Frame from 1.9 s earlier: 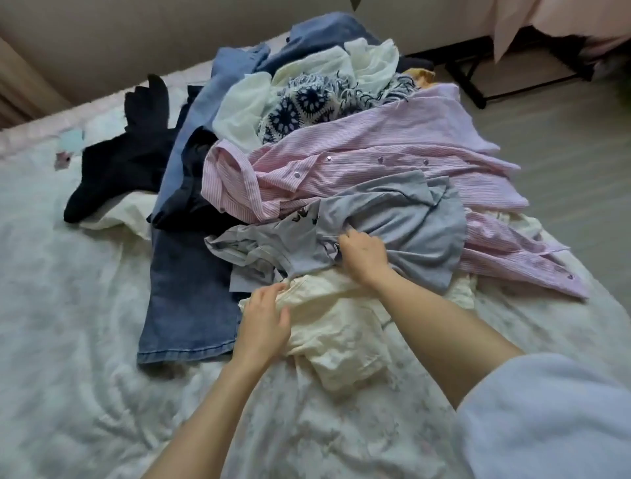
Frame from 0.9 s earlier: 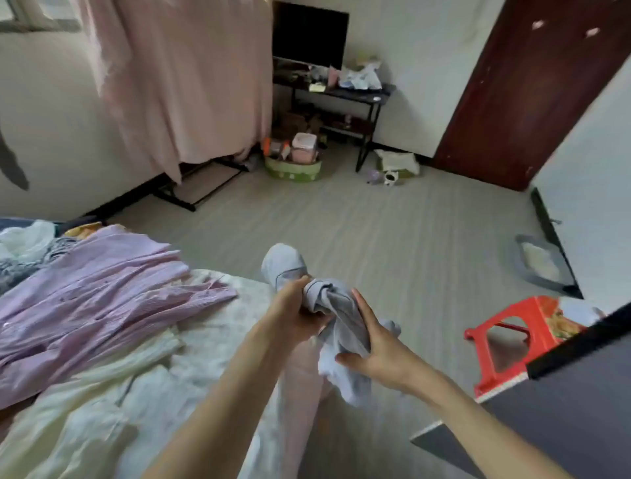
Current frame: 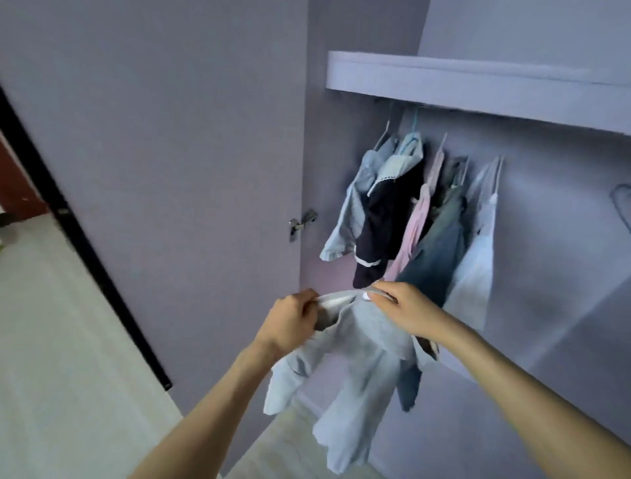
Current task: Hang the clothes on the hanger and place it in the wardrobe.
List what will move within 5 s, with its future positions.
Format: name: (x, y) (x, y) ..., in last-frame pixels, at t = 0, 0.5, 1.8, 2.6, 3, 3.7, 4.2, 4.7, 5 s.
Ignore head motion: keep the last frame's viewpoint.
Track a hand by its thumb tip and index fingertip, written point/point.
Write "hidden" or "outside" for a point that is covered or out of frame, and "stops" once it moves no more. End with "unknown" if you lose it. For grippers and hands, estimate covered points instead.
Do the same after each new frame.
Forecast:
grey T-shirt with dog print: (353, 365) (443, 322) (460, 311) (322, 361) (337, 352) (329, 334) (339, 298) (360, 328) (348, 316)
blue wire hanger: (621, 202) (621, 202) outside (506, 283) (451, 228) (436, 233) (379, 248) (399, 255) (384, 242)
left hand: (307, 303)/(316, 309) (445, 254)/(440, 259) (441, 245)/(442, 245) (356, 273)/(353, 280) (344, 274)/(339, 283) (347, 238)/(342, 251) (336, 223)/(331, 233) (282, 248)/(290, 248) (325, 254)/(314, 262)
right hand: (363, 291)/(381, 305) (552, 310)/(536, 307) (578, 303)/(578, 312) (527, 300)/(524, 329) (471, 250)/(468, 271) (452, 246)/(458, 271) (401, 245)/(405, 262) (402, 233)/(411, 257) (390, 215)/(392, 236)

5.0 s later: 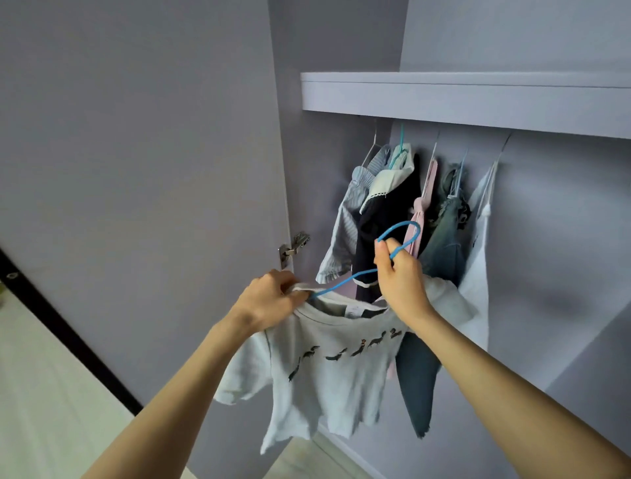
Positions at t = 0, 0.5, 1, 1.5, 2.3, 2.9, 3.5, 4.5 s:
grey T-shirt with dog print: (335, 360) (343, 361) (348, 394) outside (526, 316) (509, 272) (519, 245) (519, 245)
blue wire hanger: (365, 281) (360, 281) (367, 309) (539, 397) (579, 210) (543, 174) stops
left hand: (309, 288)/(299, 296) (302, 293)/(302, 294) (302, 313)/(306, 319) (418, 340)/(423, 321) (495, 263)/(506, 235) (474, 251)/(479, 234) (408, 302)/(408, 271) unknown
right hand: (377, 240)/(380, 263) (361, 252)/(376, 271) (437, 342)/(446, 356) outside (589, 268)/(577, 280) (541, 218)/(537, 226) (483, 294)/(477, 277) unknown

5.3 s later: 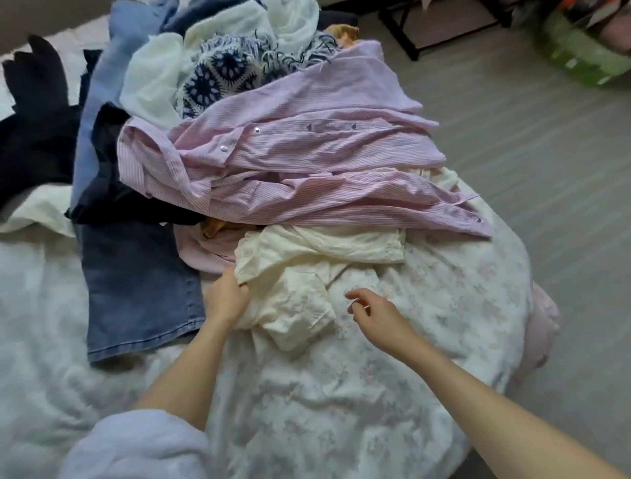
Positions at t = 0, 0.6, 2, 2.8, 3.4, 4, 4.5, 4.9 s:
left hand: (240, 286)/(236, 271) (441, 358)/(433, 319) unknown
right hand: (354, 299)/(344, 292) (475, 316)/(463, 308) unknown

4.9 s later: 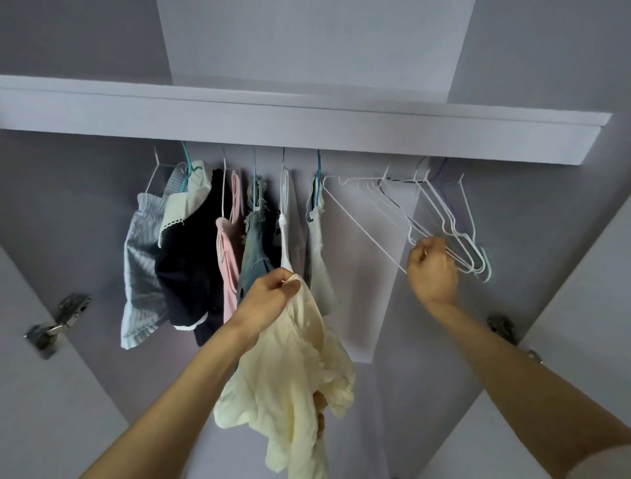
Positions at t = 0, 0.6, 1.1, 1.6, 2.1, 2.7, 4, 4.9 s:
white wire hanger: (380, 212) (374, 324) (404, 331) (397, 334) (312, 322) (276, 327) (261, 317) (254, 330)
left hand: (297, 280)/(297, 291) (252, 323)/(261, 315) (237, 322)/(249, 319) (260, 330)/(267, 331) (249, 333)/(250, 336) (166, 340)/(156, 352) (105, 311)/(95, 318) (131, 331)/(151, 332)
right hand: (423, 247)/(423, 247) (382, 357)/(385, 365) (401, 343)/(394, 360) (402, 333)/(407, 353) (360, 297)/(352, 328) (321, 287)/(319, 318) (300, 283)/(298, 315) (259, 297)/(269, 318)

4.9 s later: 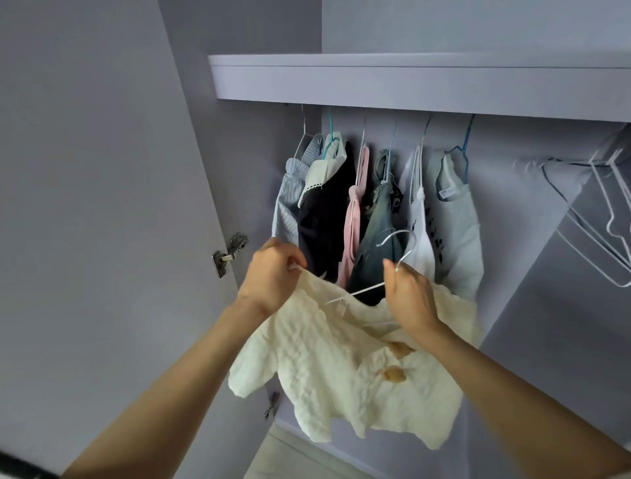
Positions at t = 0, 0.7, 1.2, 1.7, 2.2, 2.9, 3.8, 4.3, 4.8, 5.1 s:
white wire hanger: (380, 291) (392, 278) (389, 287) (366, 276) (304, 272) (324, 288) (595, 308) (541, 176) (493, 177) (490, 175)
left hand: (289, 266)/(304, 270) (267, 294)/(264, 296) (333, 278)/(331, 278) (290, 264)/(293, 274) (225, 274)/(233, 277) (262, 277)/(266, 284) (448, 284)/(455, 271) (446, 237)/(468, 220) (440, 235)/(453, 222) (443, 241)/(458, 220)
right hand: (389, 262)/(394, 283) (431, 242)/(425, 267) (403, 244)/(411, 275) (462, 283)/(446, 273) (438, 265)/(434, 273) (424, 315)/(424, 312) outside (552, 233)/(555, 230) (502, 210)/(506, 211) (492, 222)/(500, 217)

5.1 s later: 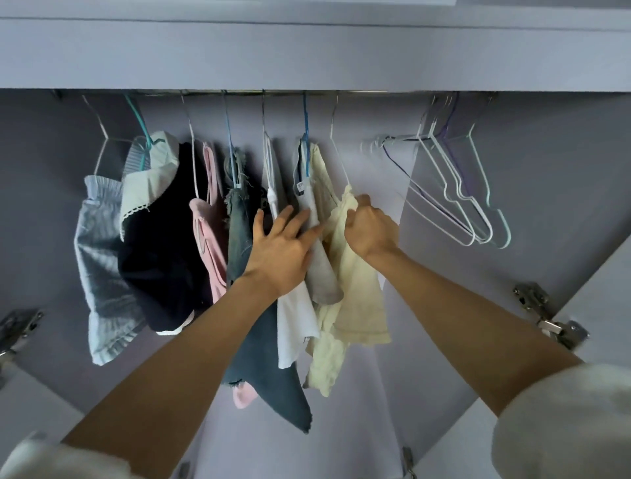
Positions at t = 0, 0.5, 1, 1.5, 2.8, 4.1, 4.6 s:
left hand: (311, 245)/(321, 217) (194, 395)/(188, 348) unknown
right hand: (353, 211)/(360, 204) (287, 361)/(277, 345) outside unknown

